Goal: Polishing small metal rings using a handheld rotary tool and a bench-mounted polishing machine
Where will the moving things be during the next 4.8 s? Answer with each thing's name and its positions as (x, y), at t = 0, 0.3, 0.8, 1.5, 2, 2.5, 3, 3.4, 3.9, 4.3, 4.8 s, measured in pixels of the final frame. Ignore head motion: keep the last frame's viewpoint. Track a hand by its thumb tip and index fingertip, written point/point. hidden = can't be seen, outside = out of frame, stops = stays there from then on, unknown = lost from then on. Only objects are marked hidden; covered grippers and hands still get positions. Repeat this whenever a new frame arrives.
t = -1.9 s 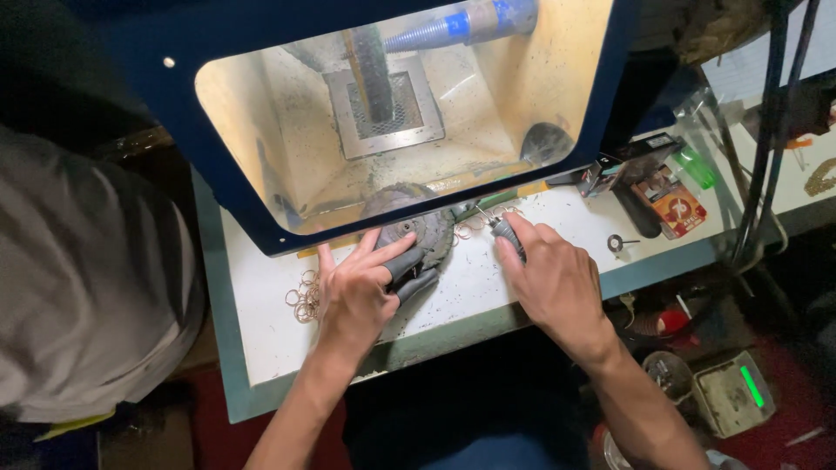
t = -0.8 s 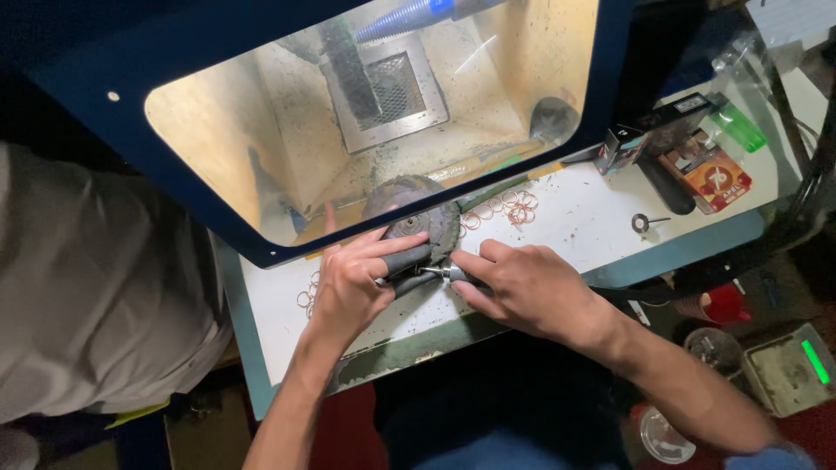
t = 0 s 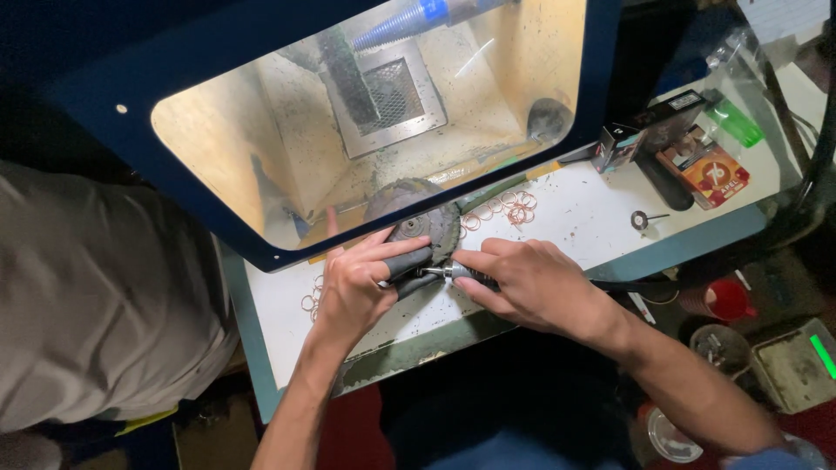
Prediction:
left hand: (428, 280)/(423, 269) (429, 280)/(425, 267) (428, 280)/(424, 266) (428, 277)/(426, 266) (426, 278)/(426, 263) (427, 280)/(424, 266) (427, 281)/(423, 268) (411, 272)/(413, 279) (409, 277)/(408, 282) (386, 288)/(392, 294) (394, 284)/(415, 282)

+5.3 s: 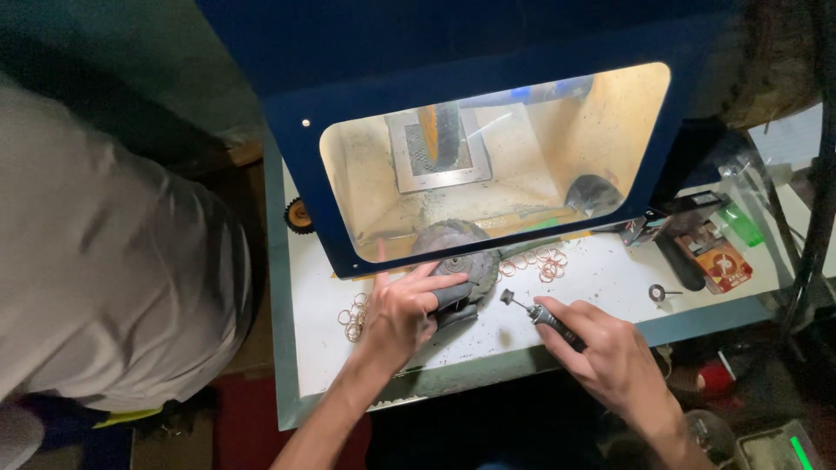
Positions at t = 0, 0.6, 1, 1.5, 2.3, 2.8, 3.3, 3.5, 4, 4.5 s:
handheld rotary tool: (550, 321) (560, 321) (563, 320) (563, 321) (557, 325) (560, 320) (551, 313) (521, 301) (525, 290) (523, 287)
small copper ring: (441, 315) (461, 306) (461, 309) hidden hidden hidden hidden hidden hidden hidden
left hand: (426, 316)/(428, 340) (475, 321)/(457, 307) (438, 318)/(435, 339) (403, 331)/(376, 314) (355, 325)/(344, 311) (377, 323)/(361, 300) (347, 323)/(332, 306) (346, 319)/(333, 304) (355, 313)/(344, 299) (420, 336)/(404, 314)
right hand: (540, 334)/(535, 297) (555, 333)/(548, 300) (557, 332)/(550, 298) (560, 332)/(552, 298) (554, 336)/(544, 301) (551, 331)/(543, 297) (543, 325)/(535, 283) (524, 319)/(511, 251) (514, 298)/(526, 258) (520, 301)/(522, 271)

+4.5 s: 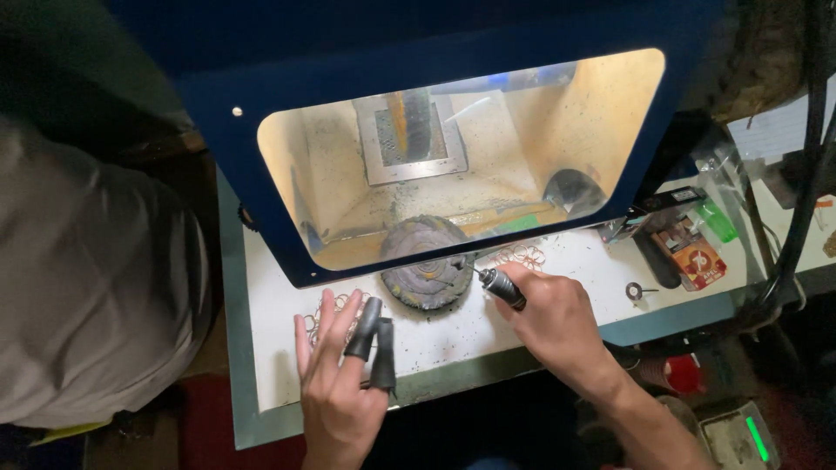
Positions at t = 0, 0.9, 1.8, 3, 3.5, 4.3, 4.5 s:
handheld rotary tool: (500, 286) (450, 298) (523, 265) (488, 324) (474, 321) stops
left hand: (391, 343)/(373, 320) (414, 324)/(417, 324) (400, 328)/(398, 350) (438, 316)/(437, 305) stops
right hand: (497, 301)/(499, 269) (437, 312)/(442, 278) (516, 277)/(531, 251) (481, 336)/(479, 305) (470, 334)/(470, 304) (475, 330)/(467, 302) (473, 326)/(464, 300)

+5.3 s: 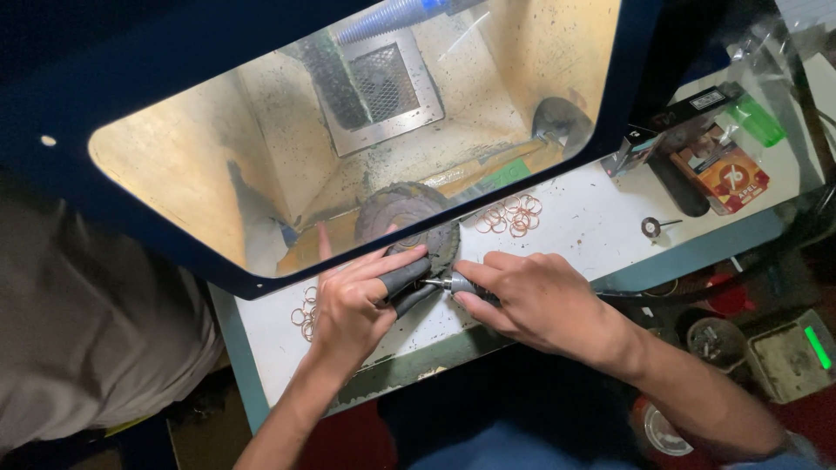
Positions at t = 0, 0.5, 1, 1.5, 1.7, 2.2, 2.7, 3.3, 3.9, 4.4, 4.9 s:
handheld rotary tool: (464, 283) (465, 286) (462, 287) (464, 288) (464, 287) (465, 285) (465, 285) (464, 286) (498, 287) (494, 290) (507, 280)
right hand: (462, 296)/(454, 266) (461, 298)/(451, 270) (459, 303)/(454, 268) (463, 302)/(458, 270) (464, 303)/(457, 269) (461, 299)/(451, 268) (462, 297)/(454, 266) (462, 301)/(452, 268) (492, 304)/(488, 264) (485, 307)/(484, 269) (496, 293)/(489, 260)

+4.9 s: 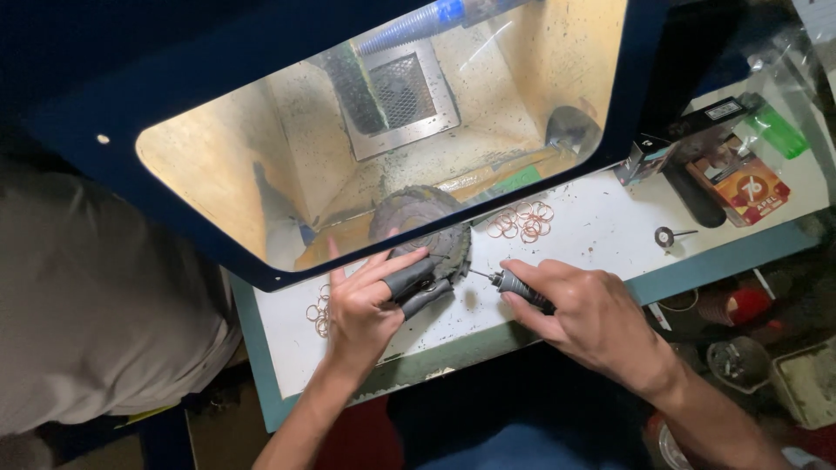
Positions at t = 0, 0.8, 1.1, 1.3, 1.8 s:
handheld rotary tool: (516, 285) (561, 242) (525, 228) (514, 225) (505, 236)
left hand: (437, 292)/(428, 275) (360, 326)/(361, 310) (352, 331)/(336, 306) (333, 339)/(325, 357) (394, 346)/(366, 325)
right hand: (504, 297)/(499, 264) (546, 264)/(556, 211) (522, 253)/(516, 201) (513, 248)/(516, 211) (509, 253)/(500, 212)

